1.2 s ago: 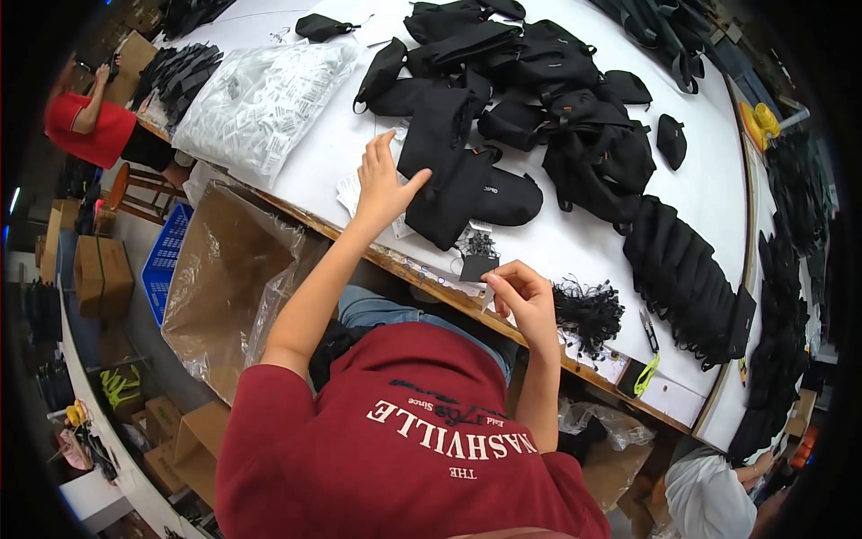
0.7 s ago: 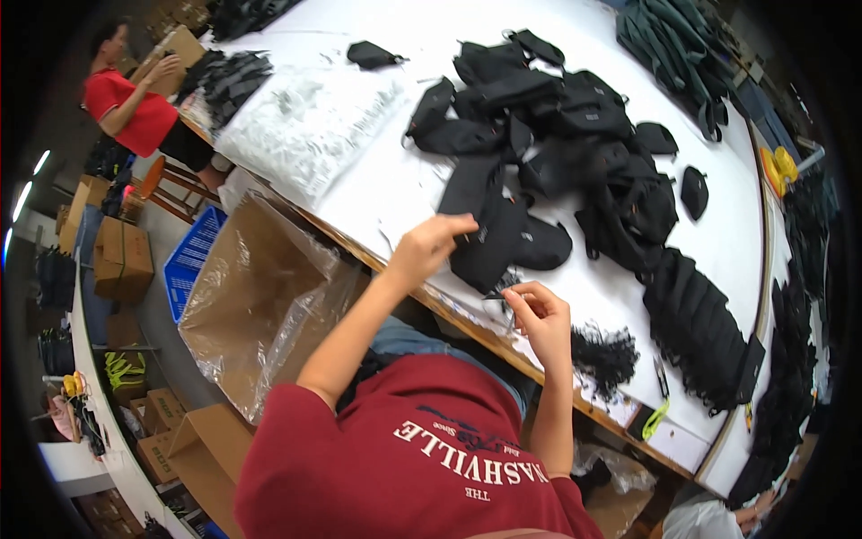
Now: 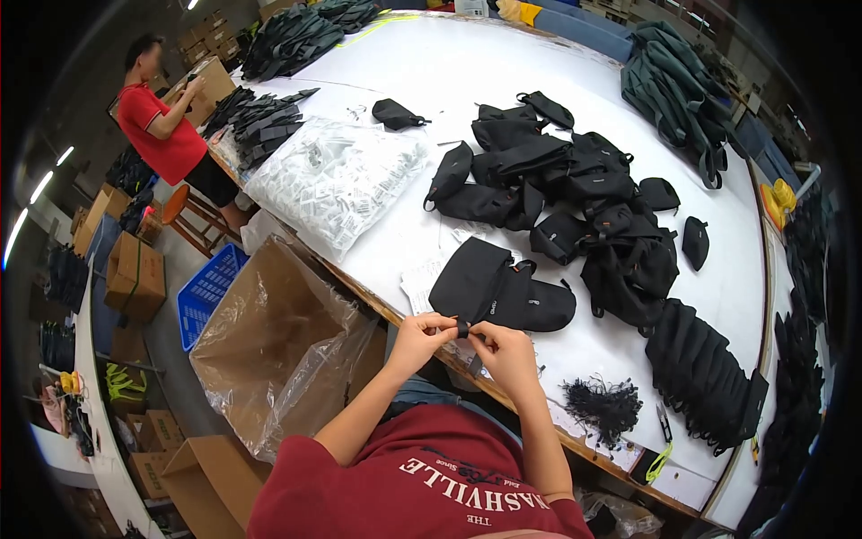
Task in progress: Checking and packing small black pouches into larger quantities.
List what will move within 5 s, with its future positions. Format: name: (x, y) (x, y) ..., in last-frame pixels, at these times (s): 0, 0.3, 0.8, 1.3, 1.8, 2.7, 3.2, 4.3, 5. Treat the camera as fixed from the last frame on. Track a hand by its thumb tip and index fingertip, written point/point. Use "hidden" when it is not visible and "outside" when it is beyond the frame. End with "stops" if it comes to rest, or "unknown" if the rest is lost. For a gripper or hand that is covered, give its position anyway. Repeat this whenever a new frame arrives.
black zippered pouch: (466, 278) (470, 279) (474, 280) (472, 281) (474, 288) (472, 285) (481, 314) (488, 341) (494, 393)
black hang tag with string: (475, 362) (476, 356) (509, 364) (506, 357) hidden hidden (504, 391) hidden hidden
left hand: (455, 333)/(455, 327) (456, 321)/(456, 318) (484, 322)/(486, 320) (494, 330)/(495, 331) (491, 343)/(488, 348) (497, 367)/(495, 362) (466, 318)/(484, 295) (464, 348)/(482, 339) (464, 409)/(473, 393)
right hand: (471, 335)/(473, 329) (478, 333)/(478, 328) (518, 333)/(517, 329) (514, 331)/(511, 332) (509, 338)/(514, 319) (495, 291)/(496, 302) (502, 314)/(513, 316) (510, 344)/(517, 343) (514, 380)/(519, 381)

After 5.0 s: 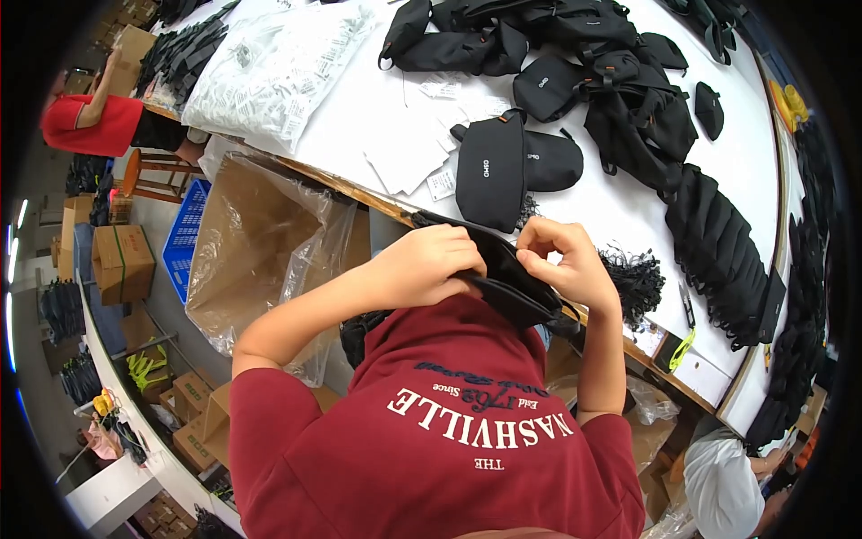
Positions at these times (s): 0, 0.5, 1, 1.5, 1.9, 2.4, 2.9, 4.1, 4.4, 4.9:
black zippered pouch: (498, 274) (496, 258) (524, 249) (502, 257) (500, 268) (460, 275) (469, 276) (515, 263) (512, 277) (500, 278)
black hang tag with string: hidden hidden hidden hidden hidden (552, 318) (645, 246) (533, 283) hidden hidden
left hand: (464, 296)/(472, 276) (448, 147)/(430, 135) (503, 211)/(509, 191) (452, 266)/(460, 265) (464, 300)/(475, 284) (440, 301)/(441, 287) (446, 301)/(446, 287) (498, 288)/(507, 281) (491, 294)/(496, 284) (437, 109)/(429, 90)
right hand: (520, 256)/(526, 256) (526, 267)/(533, 269) (553, 244)/(559, 247) (540, 244)/(543, 243) (532, 253)/(530, 252) (537, 334)/(530, 318) (668, 274)/(633, 247) (530, 285)/(539, 283) (521, 292)/(549, 273) (524, 293)/(537, 288)

